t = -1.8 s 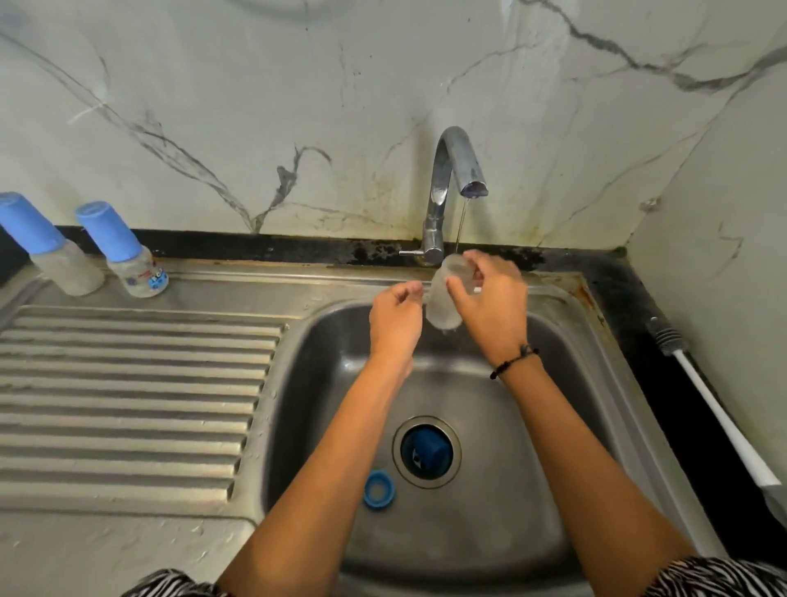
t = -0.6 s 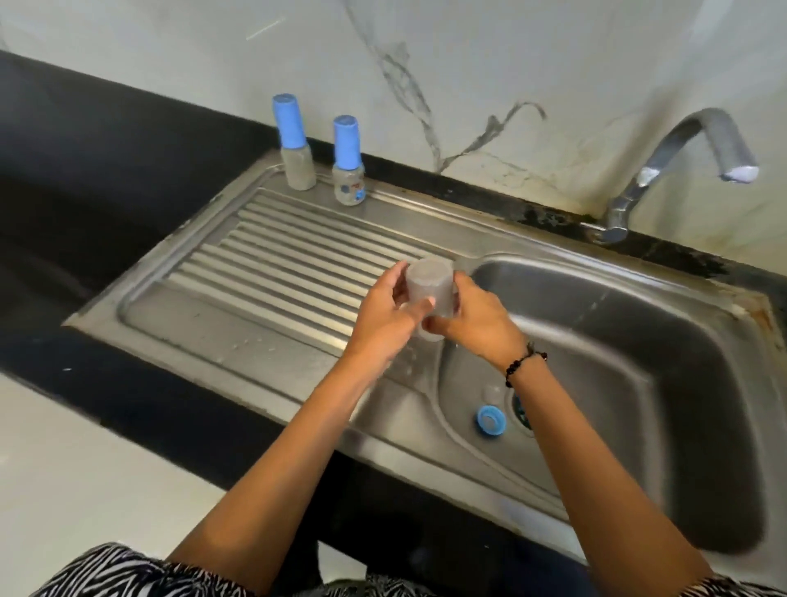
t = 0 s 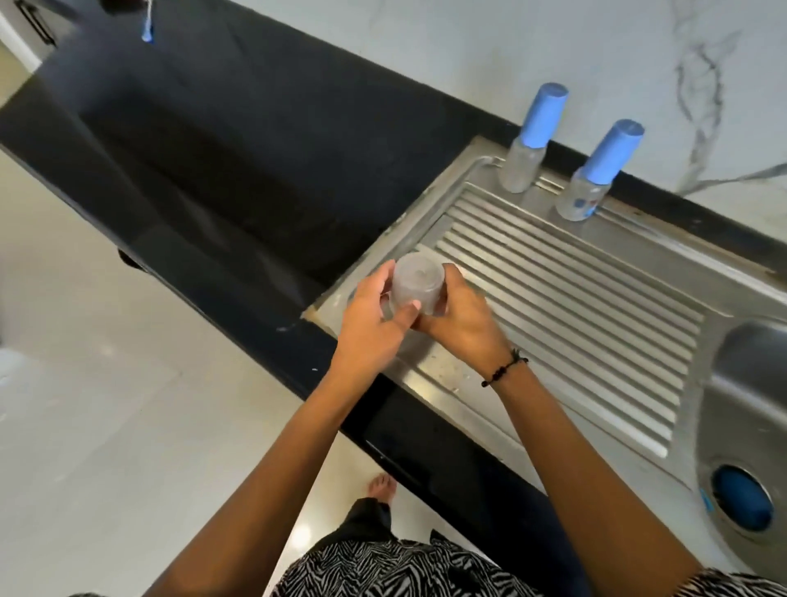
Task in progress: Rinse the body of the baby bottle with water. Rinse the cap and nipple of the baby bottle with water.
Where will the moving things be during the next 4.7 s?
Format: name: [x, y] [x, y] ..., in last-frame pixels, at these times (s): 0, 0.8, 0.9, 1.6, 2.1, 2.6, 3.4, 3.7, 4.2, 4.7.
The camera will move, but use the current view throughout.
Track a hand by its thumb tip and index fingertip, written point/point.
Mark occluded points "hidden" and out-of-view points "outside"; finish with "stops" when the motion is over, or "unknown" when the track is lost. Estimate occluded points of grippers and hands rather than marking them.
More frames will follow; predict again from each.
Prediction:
clear baby bottle body: [417, 284] [374, 284] [374, 284] [374, 284] [374, 284] hidden hidden hidden hidden hidden
blue screw ring: [707, 502] [707, 502] [707, 502] [707, 502] [707, 502] [686, 500] outside outside outside outside
left hand: [425, 297]/[409, 258] [354, 311]/[349, 279] [342, 322]/[337, 289] [709, 474]/[742, 460] [785, 499]/outside [734, 485]/[720, 486] outside outside outside outside
right hand: [399, 310]/[422, 267] [373, 318]/[395, 260] [392, 321]/[410, 267] [779, 506]/[747, 453] outside [697, 495]/[685, 486] outside outside outside outside

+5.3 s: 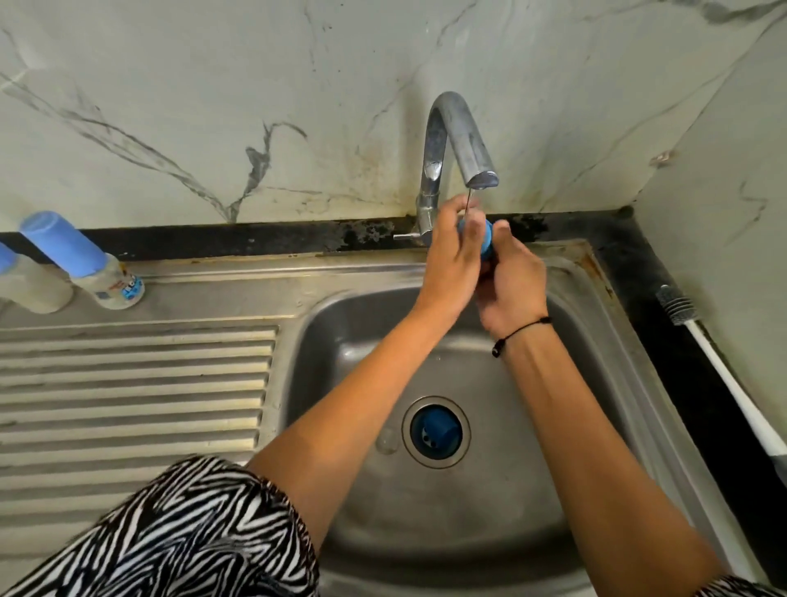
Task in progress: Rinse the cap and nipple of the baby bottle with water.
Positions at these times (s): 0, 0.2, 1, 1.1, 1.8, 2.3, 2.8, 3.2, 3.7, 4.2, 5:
blue screw ring: [481, 235] [467, 235] [452, 234] [450, 244] [442, 252] [446, 263] [443, 269] [445, 268] [441, 276] [444, 284] [452, 270]
left hand: [482, 207]/[484, 205] [481, 239]/[466, 209] [439, 239]/[461, 238] [432, 243]/[459, 247] [424, 244]/[453, 251] [429, 247]/[453, 260] [422, 258]/[450, 268] [423, 257]/[454, 267] [435, 269]/[452, 279] [433, 271]/[456, 282] [447, 253]/[465, 267]
right hand: [489, 224]/[473, 231] [479, 211]/[458, 222] [462, 256]/[451, 243] [462, 267]/[444, 251] [453, 267]/[447, 250] [452, 284]/[444, 271] [451, 284]/[445, 275] [445, 274]/[445, 273] [434, 275]/[438, 280] [439, 294]/[446, 250] [458, 280]/[464, 254]

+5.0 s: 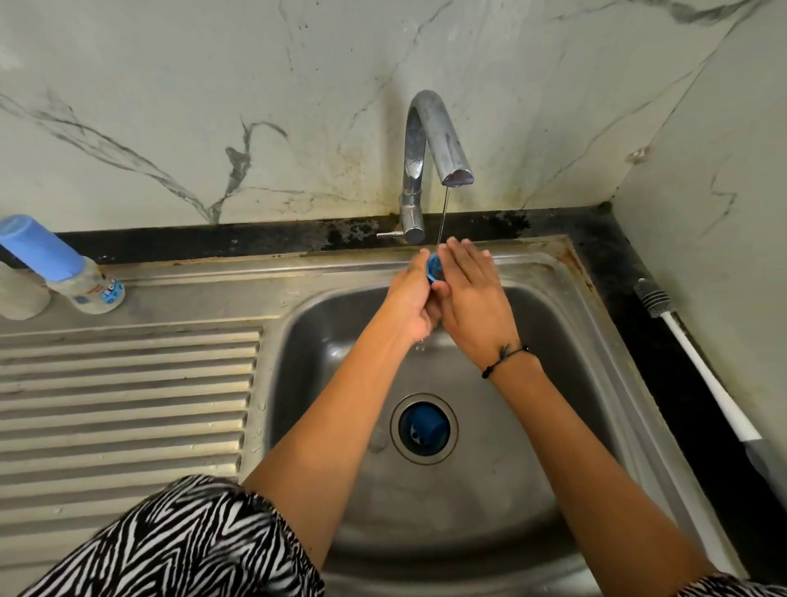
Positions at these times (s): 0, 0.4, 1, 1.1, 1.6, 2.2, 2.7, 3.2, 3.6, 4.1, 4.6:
blue screw ring: [434, 267] [428, 286] [379, 354] [355, 383] [72, 535] outside outside outside outside outside hidden
clear bottle nipple: [376, 438] [376, 438] [376, 438] [376, 438] [376, 438] [376, 438] [376, 438] [376, 438] [391, 399] [412, 346] [434, 262]
left hand: [429, 250]/[446, 264] [424, 271]/[446, 276] [346, 362]/[359, 335] [316, 397]/[332, 372] outside/[5, 562] outside outside/[24, 525] [341, 465]/[359, 438] [364, 437]/[370, 437] [408, 350]/[415, 351] [428, 243]/[439, 259]
right hand: [439, 277]/[446, 251] [427, 298]/[427, 262] [367, 383]/[367, 356] [343, 414]/[345, 386] [57, 572]/[55, 517] outside [86, 554]/[75, 504] [393, 440]/[383, 420] [369, 438]/[369, 423] [403, 349]/[414, 344] [436, 246]/[433, 253]

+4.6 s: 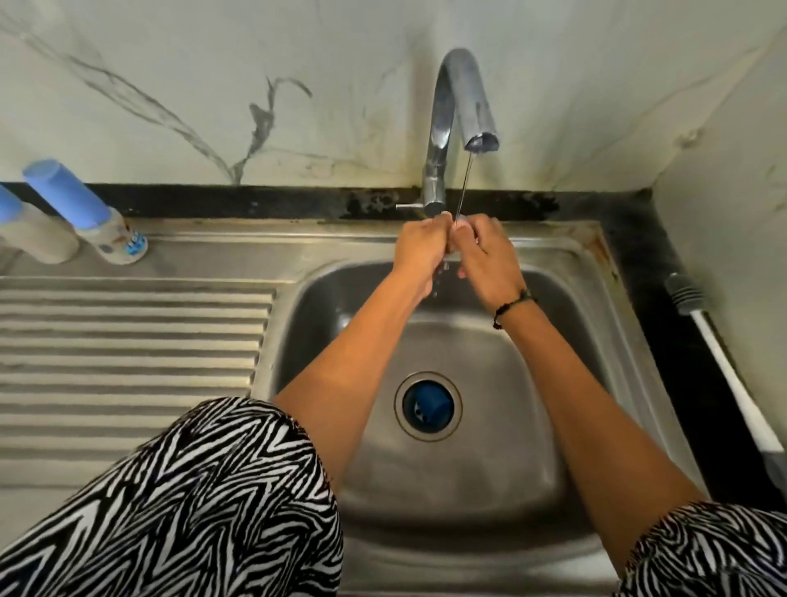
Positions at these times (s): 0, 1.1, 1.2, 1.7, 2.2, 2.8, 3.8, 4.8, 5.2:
clear bottle nipple: [451, 236] hidden hidden [457, 218] [457, 242] [446, 245] [454, 227] [443, 242] [462, 231]
left hand: [447, 216]/[457, 234] [435, 202]/[458, 242] [435, 204]/[460, 236] [439, 203]/[460, 231] [436, 260]/[448, 252] [435, 261]/[449, 251] [431, 260]/[445, 256] [428, 229]/[437, 253] [447, 236]/[463, 264]
right hand: [455, 220]/[451, 228] [442, 197]/[452, 213] [451, 194]/[456, 215] [426, 205]/[459, 214] [448, 235]/[450, 221] [437, 244]/[432, 227] [440, 234]/[439, 213] [443, 235]/[440, 244] [447, 233]/[459, 211]

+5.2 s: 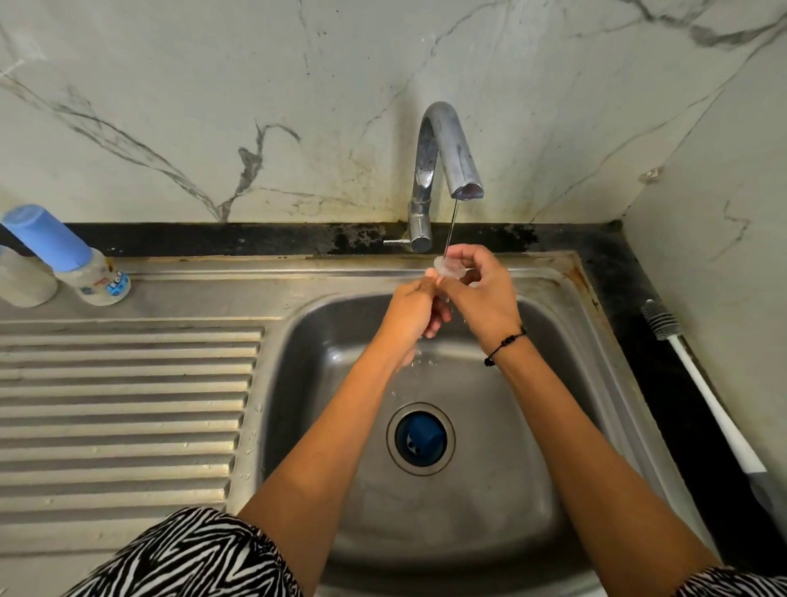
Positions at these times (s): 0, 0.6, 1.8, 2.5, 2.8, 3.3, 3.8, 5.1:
clear bottle nipple: [450, 267] [444, 267] [429, 312] [254, 469] [123, 554] outside hidden outside
left hand: [435, 272]/[452, 299] [414, 310]/[433, 308] [402, 331]/[411, 299] [251, 481]/[261, 448] [86, 590]/[115, 537] outside outside [401, 441]/[418, 420]
right hand: [436, 270]/[446, 248] [441, 277]/[441, 255] [424, 301]/[422, 300] [259, 460]/[258, 441] [116, 551]/[130, 520] outside outside [429, 429]/[427, 410]

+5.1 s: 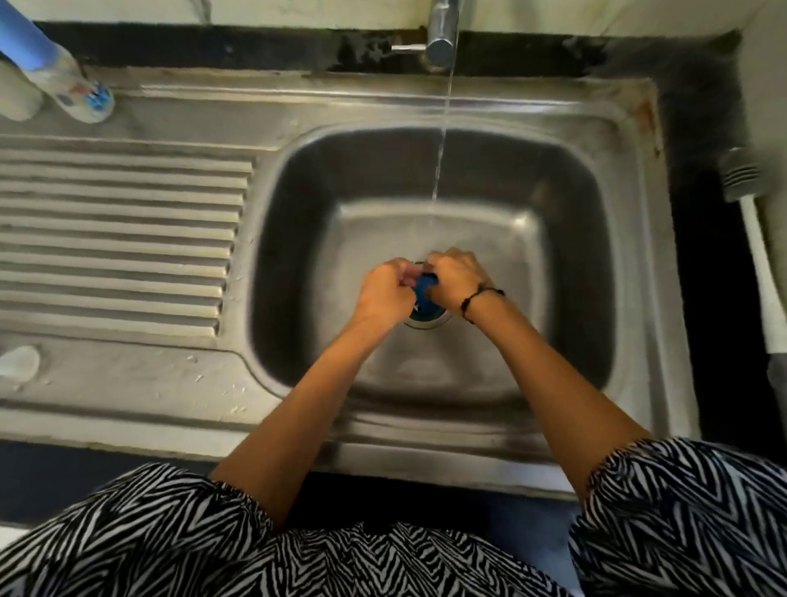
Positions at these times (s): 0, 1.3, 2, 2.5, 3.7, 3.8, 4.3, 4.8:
dark blue bottle cap: [425, 295] [463, 105] [464, 54] [467, 69] [487, 41] [470, 51] [471, 61] [461, 22]
left hand: [395, 290]/[417, 274] [430, 67]/[444, 98] [407, 28]/[434, 64] [440, 19]/[454, 41] [447, 24]/[482, 35] [429, 28]/[468, 42] [459, 68]/[465, 32] [412, 110]/[434, 111]
right hand: [428, 284]/[430, 267] [439, 79]/[465, 82] outside/[453, 65] [459, 7]/[456, 29] outside/[447, 14] [428, 12]/[425, 20] [449, 1]/[469, 18] [412, 20]/outside

